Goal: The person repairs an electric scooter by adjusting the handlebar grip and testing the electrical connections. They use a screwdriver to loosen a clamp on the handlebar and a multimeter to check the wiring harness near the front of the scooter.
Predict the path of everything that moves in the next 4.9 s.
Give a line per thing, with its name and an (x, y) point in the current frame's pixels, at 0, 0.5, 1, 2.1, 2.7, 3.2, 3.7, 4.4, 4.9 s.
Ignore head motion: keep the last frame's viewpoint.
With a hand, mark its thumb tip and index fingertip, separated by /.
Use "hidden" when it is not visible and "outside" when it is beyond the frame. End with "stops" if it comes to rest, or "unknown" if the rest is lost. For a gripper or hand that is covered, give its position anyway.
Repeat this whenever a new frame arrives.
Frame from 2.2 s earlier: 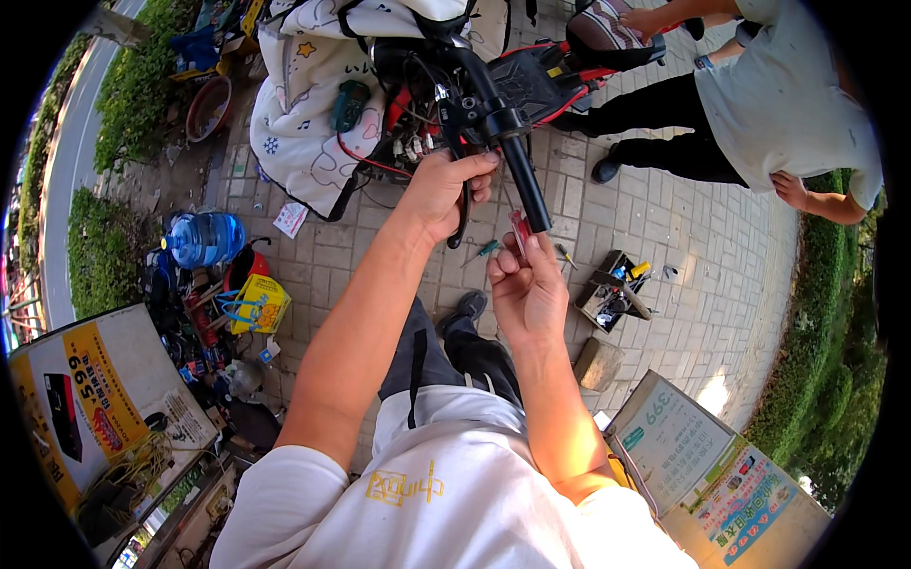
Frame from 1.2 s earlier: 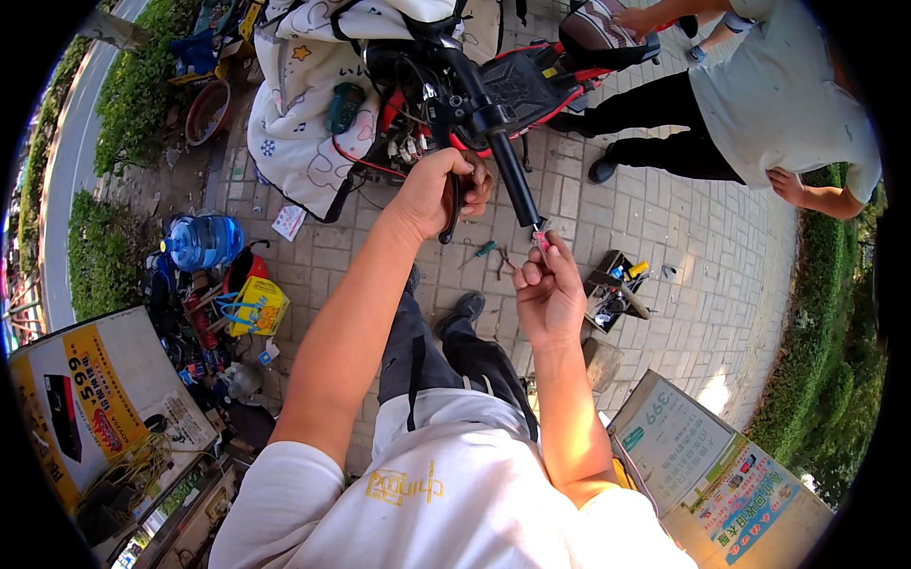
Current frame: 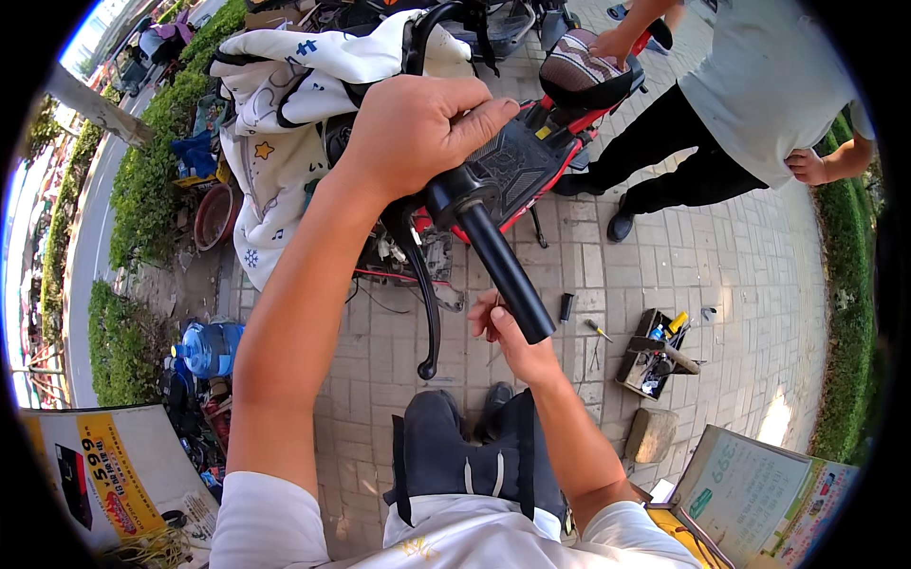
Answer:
red-handled screwdriver: (497, 302) (482, 206) (459, 204) (469, 203) (489, 238) (522, 290) (545, 300) (554, 305) (476, 326)
black plastic handlebar clamp: (458, 196) (458, 196) (458, 196) (458, 196) (481, 195) (545, 263) (550, 239) (544, 319) (479, 317)
left hand: (511, 120)/(476, 120) (539, 91)/(480, 115) (506, 67)/(464, 91) (474, 55)/(483, 63) (527, 75)/(482, 92) (532, 80)/(482, 94) (266, 78)/(293, 135) (449, 300)/(456, 306) (476, 300)/(479, 308)
right hand: (494, 310)/(481, 296) (482, 215)/(469, 179) (457, 215)/(446, 172) (467, 207)/(455, 174) (527, 170)/(496, 185) (554, 258)/(531, 247) (562, 251)/(559, 249) (567, 284)/(556, 286) (485, 308)/(474, 304)

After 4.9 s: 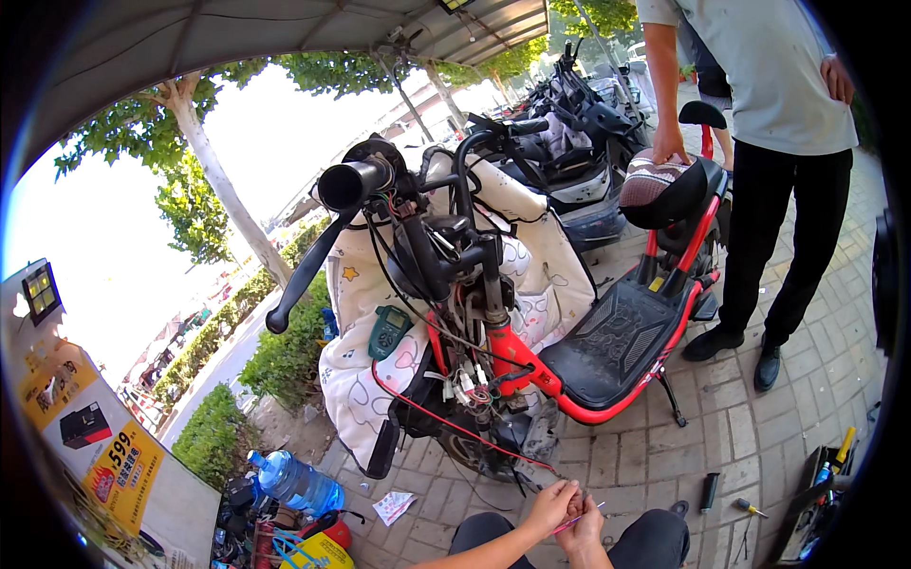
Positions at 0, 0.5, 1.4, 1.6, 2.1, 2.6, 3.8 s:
red-handled screwdriver: (575, 519) (575, 518) (558, 532) (559, 533) (558, 532) (562, 528) (579, 520)
left hand: (575, 482)/(580, 494) (586, 516)/(584, 508) (542, 494)/(547, 475) (374, 388)/(387, 372) (355, 68)/(405, 84) (345, 73)/(417, 94) (334, 71)/(420, 94)
right hand: (592, 498)/(576, 491) (583, 506)/(569, 503) (576, 505)/(564, 514) (577, 500)/(567, 514) (573, 499)/(564, 513) (572, 497)/(564, 511) (585, 496)/(577, 504)

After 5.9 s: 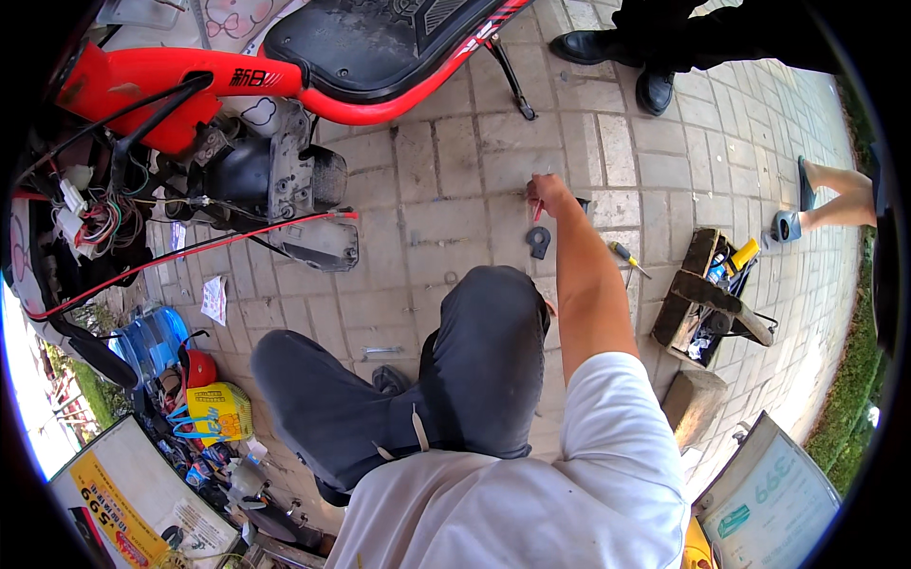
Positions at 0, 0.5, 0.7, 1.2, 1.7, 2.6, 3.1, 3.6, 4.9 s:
red and black multimeter probes with leads: (320, 216) (320, 216) (320, 216) (283, 191) (595, 167) (334, 316) (256, 242) (214, 131) (229, 140)
white wiring connector: hidden hidden hidden hidden hidden (109, 216) (97, 280) (104, 279) (104, 278)
right hand: (530, 172)/(525, 184) (527, 154)/(536, 154) (436, 104)/(430, 114) (241, 252)/(250, 228) (569, 173)/(578, 164) (190, 389)/(166, 391) (128, 298)/(65, 290) (75, 266)/(90, 252) (90, 271)/(102, 247)

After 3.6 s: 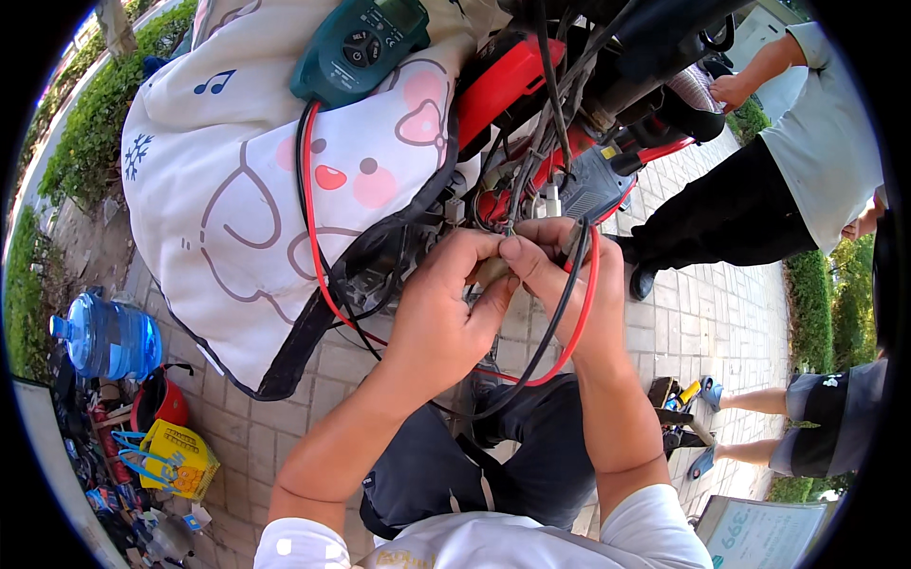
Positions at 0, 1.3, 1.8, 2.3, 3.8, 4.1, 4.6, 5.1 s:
red and black multimeter probes with leads: (576, 246) (552, 249) (564, 271) (539, 326) (549, 253) (546, 245) (586, 315) (587, 305)
white wiring connector: (491, 269) (479, 267) (504, 280) (502, 281) (509, 273) (508, 272) (541, 264) (561, 265)
left hand: (508, 284)/(503, 251) (495, 275)/(476, 240) (480, 270)/(509, 251) (478, 268)/(505, 247) (513, 270)/(508, 273) (509, 269)/(513, 265) (514, 239)/(543, 229) (533, 245)/(551, 230)
right hand: (515, 239)/(514, 241) (515, 257)/(497, 243) (534, 272)/(516, 250) (525, 309)/(521, 274) (571, 261)/(561, 241) (570, 249)/(567, 236) (613, 313)/(658, 301) (612, 293)/(649, 281)

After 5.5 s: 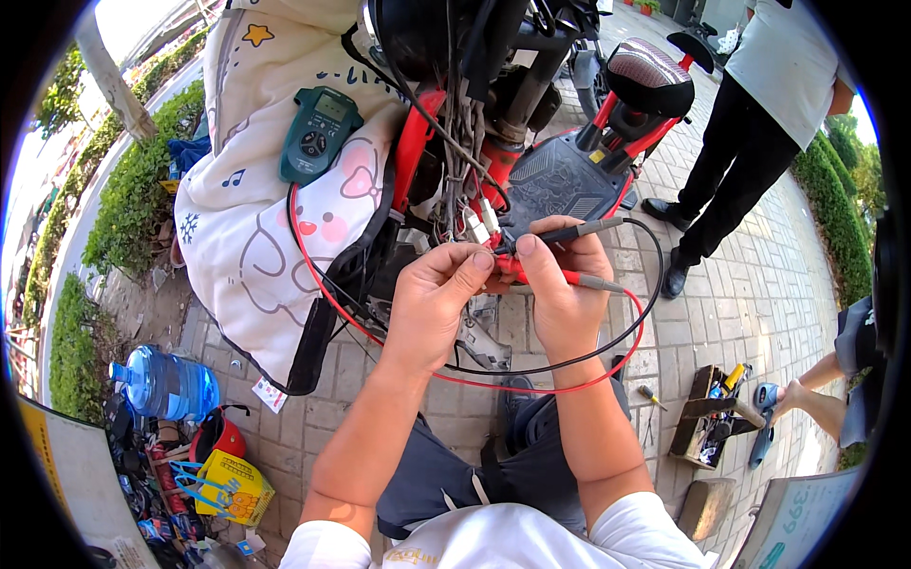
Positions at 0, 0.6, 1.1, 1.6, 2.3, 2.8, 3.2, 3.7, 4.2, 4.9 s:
red and black multimeter probes with leads: (552, 256) (546, 256) (553, 287) (547, 285) (550, 281) (551, 280) (544, 286) (540, 282) (544, 280) (551, 286)
white wiring connector: (487, 257) (480, 258) (480, 247) (478, 245) (481, 245) (480, 244) (474, 246) stops
left hand: (481, 255)/(497, 255) (473, 253)/(489, 252) (458, 249)/(473, 218) (457, 250)/(469, 221) (463, 253)/(470, 222) (464, 253)/(469, 223) (451, 251)/(460, 223) stops
right hand: (528, 240)/(537, 227) (540, 243)/(536, 226) (529, 276)/(548, 249) (518, 273)/(537, 246) (521, 261)/(537, 239) (523, 270)/(535, 243) (513, 270)/(531, 243) (509, 267)/(523, 241) (515, 265)/(533, 240) (525, 269)/(542, 241)

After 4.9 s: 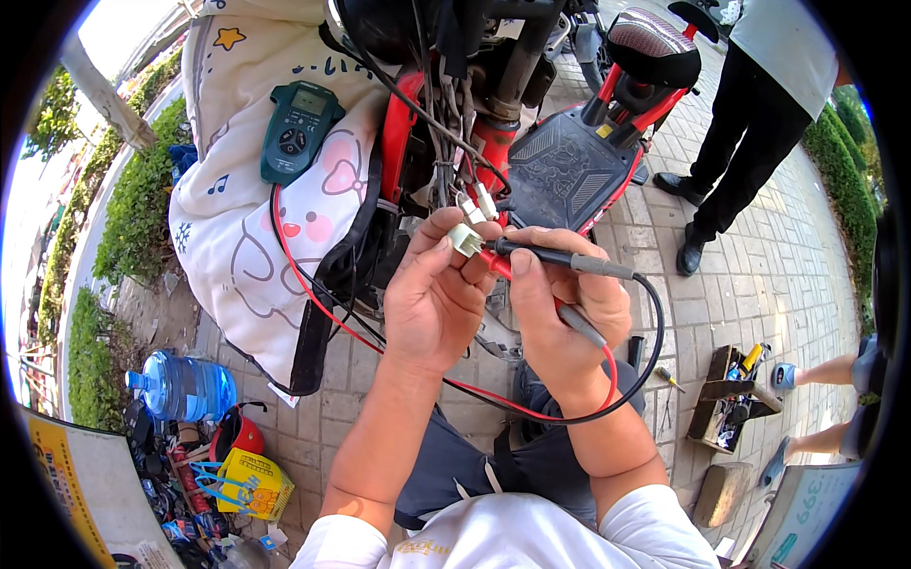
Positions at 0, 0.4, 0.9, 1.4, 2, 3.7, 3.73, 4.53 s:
red and black multimeter probes with leads: (549, 279) (542, 272) (534, 269) (538, 265) (545, 270) (527, 234) (530, 235) (548, 243)
white wiring connector: (465, 240) (465, 240) (463, 242) (465, 239) (468, 251) (396, 253) stops
right hand: (520, 260)/(537, 229) (508, 255)/(519, 231) (499, 255)/(513, 232) (501, 249)/(513, 231) (520, 248)/(525, 234) (510, 226)/(512, 212) (512, 226)/(514, 212) (525, 226)/(530, 208)

